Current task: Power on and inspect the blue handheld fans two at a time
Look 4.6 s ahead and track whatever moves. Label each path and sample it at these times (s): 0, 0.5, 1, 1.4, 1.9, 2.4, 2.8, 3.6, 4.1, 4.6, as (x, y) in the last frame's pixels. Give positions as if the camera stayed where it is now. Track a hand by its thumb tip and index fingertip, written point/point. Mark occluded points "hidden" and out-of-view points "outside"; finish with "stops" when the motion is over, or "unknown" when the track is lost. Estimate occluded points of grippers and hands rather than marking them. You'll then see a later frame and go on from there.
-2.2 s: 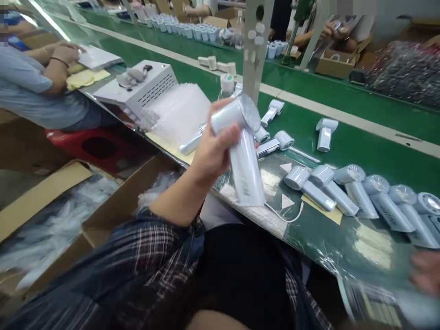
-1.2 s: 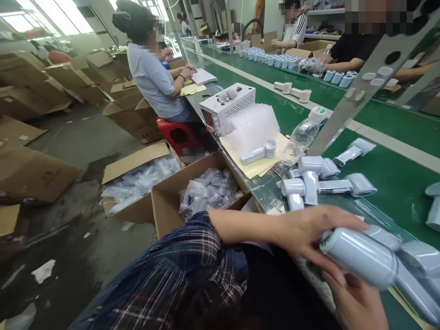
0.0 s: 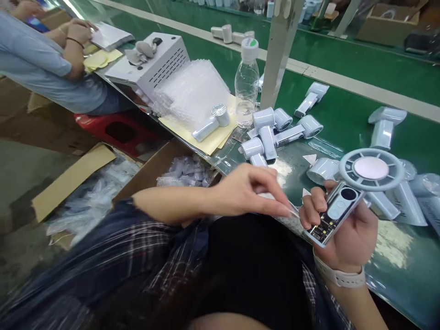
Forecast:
light blue handheld fan: (354, 191) (353, 194) (387, 196) (374, 195) (344, 190) (296, 176) (274, 169) (300, 180) (311, 185) (272, 168)
bubble wrap bag: hidden hidden (198, 92) (191, 90) (195, 101) (255, 137) (246, 135) (351, 73) (240, 177) (218, 166)
left hand: (304, 229)/(285, 220) (319, 229)/(290, 211) (195, 109)/(176, 97) (190, 107)/(173, 108) (240, 115)/(224, 116) (272, 167)/(280, 169) (263, 143)/(267, 132) (280, 174)/(301, 171) (259, 158)/(274, 151) (251, 152)/(242, 141)
right hand: (359, 192)/(331, 186) (361, 199)/(335, 193) (390, 207)/(352, 187) (380, 204)/(346, 187) (324, 213)/(325, 196) unknown

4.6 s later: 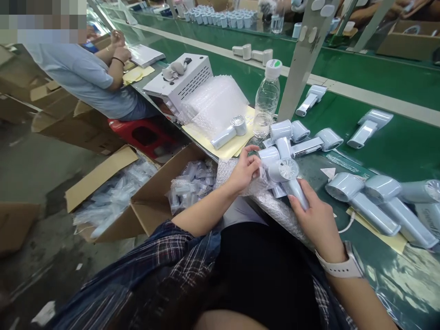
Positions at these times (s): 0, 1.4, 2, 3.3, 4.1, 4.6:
light blue handheld fan: (289, 180) (312, 196) (318, 185) (312, 188) (211, 174) hidden
bubble wrap bag: (235, 174) (258, 157) (270, 160) (294, 162) (201, 168) hidden
left hand: (269, 162)/(260, 151) (283, 195)/(304, 198) (303, 210)/(306, 212) (309, 204)/(326, 204) (187, 141)/(174, 107) (202, 156)/(201, 153)
right hand: (290, 194)/(292, 181) (316, 198)/(302, 189) (320, 201)/(305, 195) (309, 200)/(306, 204) (414, 186)/(417, 169) unknown

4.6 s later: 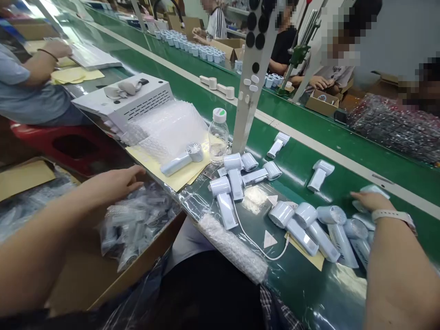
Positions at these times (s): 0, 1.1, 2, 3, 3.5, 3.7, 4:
light blue handheld fan: hidden (281, 244) (223, 238) (233, 226) (231, 243) (227, 245) (260, 246)
light blue handheld fan: (320, 175) (296, 203) (284, 188) (280, 189) (281, 195) (273, 182) (347, 264)
white charging cable: (267, 256) (268, 255) (245, 259) (250, 261) (257, 268) (266, 266) (266, 266)
left hand: (150, 184)/(149, 180) (263, 203)/(288, 219) (229, 212)/(260, 216) (217, 200)/(252, 213) (219, 213)/(256, 220) (232, 214)/(260, 219) (259, 228)/(268, 215)

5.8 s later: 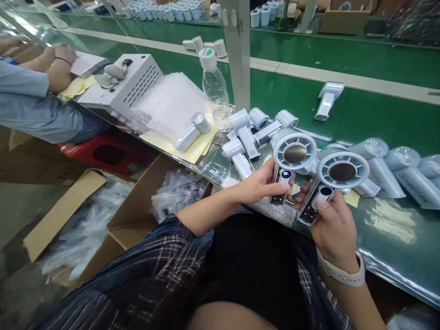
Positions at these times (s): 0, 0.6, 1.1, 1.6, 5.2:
light blue handheld fan: (290, 165) (285, 159) (293, 166) (298, 167) (240, 163)
left hand: (295, 192)/(289, 169) (297, 183)/(282, 163) (282, 172)/(278, 167) (298, 179)/(300, 178) (240, 159)/(243, 115)
right hand: (315, 194)/(312, 189) (319, 191)/(317, 186) (340, 189)/(319, 180) (341, 183)/(316, 194) unknown

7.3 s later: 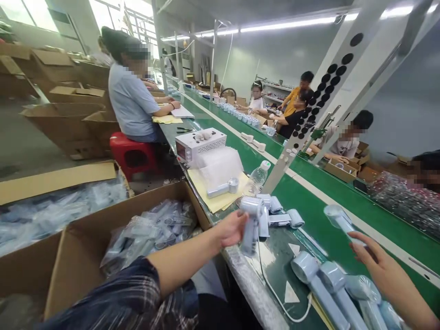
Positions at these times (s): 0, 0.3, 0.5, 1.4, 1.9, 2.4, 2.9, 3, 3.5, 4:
light blue handheld fan: (250, 220) (274, 247) (271, 238) (277, 238) (274, 233) (268, 230) (271, 246) (272, 247) (217, 206) (209, 210)
light blue handheld fan: hidden (292, 262) (288, 239) (304, 251) (288, 235) (285, 231) (289, 235) (291, 236) (238, 203) (220, 201)
white charging cable: (282, 307) (286, 310) (288, 313) (271, 301) (267, 297) (263, 316) (271, 313) (272, 315) (269, 290) (269, 290)
left hand: (248, 220)/(259, 215) (265, 234)/(287, 251) (262, 230)/(279, 240) (272, 224)/(279, 244) (262, 222)/(280, 249) (254, 210)/(275, 244) (251, 238)/(275, 263) (253, 241)/(276, 266) (208, 197)/(224, 214) (198, 205)/(213, 220)

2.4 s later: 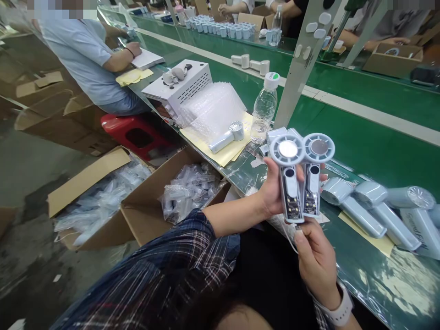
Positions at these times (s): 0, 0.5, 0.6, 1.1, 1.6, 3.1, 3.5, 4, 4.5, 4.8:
light blue handheld fan: (288, 170) (294, 186) (296, 187) (216, 158) (211, 164) (296, 218) (288, 215) (281, 206) (300, 193) (313, 185)
light blue handheld fan: (316, 167) (324, 173) (327, 173) (237, 149) (224, 157) (316, 240) (304, 234) (301, 220) (360, 215) (398, 232)
white charging cable: (292, 244) (301, 240) (302, 241) (295, 223) stops
small white wiping cloth: hidden hidden hidden hidden hidden (331, 206) (302, 196) (312, 177) (327, 182) (327, 182)
left hand: (264, 150)/(299, 182) (266, 185)/(300, 201) (269, 188)/(302, 203) (196, 151)/(230, 165) (194, 163)/(221, 173) (286, 197)/(294, 239) (284, 197)/(289, 231) (267, 186)/(283, 222) unknown
right hand: (298, 227)/(295, 243) (311, 220)/(302, 236) (311, 220)/(300, 233) (317, 204)/(316, 194) (346, 177)/(348, 181) (316, 216)/(295, 184) (289, 198)/(281, 192) (325, 169)/(345, 150) (326, 245)/(332, 214) (366, 244)/(358, 225)

